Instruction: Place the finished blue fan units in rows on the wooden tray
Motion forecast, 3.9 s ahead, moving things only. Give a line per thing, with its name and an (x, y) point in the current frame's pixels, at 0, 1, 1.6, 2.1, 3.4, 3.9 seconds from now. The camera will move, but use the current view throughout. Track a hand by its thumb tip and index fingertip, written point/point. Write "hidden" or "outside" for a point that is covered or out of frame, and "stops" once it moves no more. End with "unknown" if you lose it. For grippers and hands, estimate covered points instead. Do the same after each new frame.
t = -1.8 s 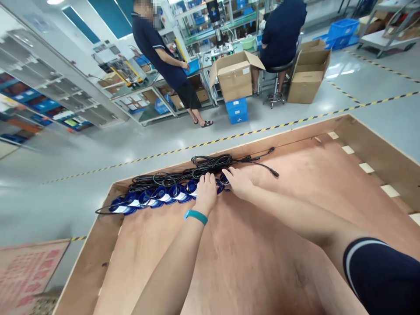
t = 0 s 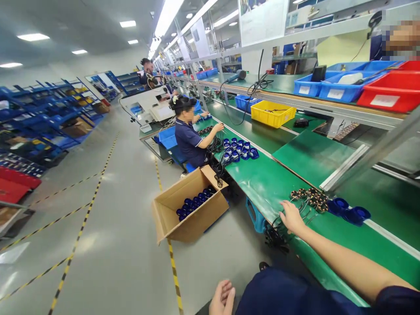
blue fan units with black cords: (253, 154) (253, 154) (246, 159) (250, 167) (212, 163) (111, 272)
left hand: (236, 276)/(233, 273) (218, 195)/(218, 200) (228, 174)/(224, 172) (229, 178)/(225, 176) (217, 197)/(219, 203) outside
right hand: (281, 211)/(278, 204) (252, 159)/(251, 152) (248, 160)/(248, 159) (250, 166)/(254, 168) (221, 166)/(223, 164) (138, 251)/(141, 242)

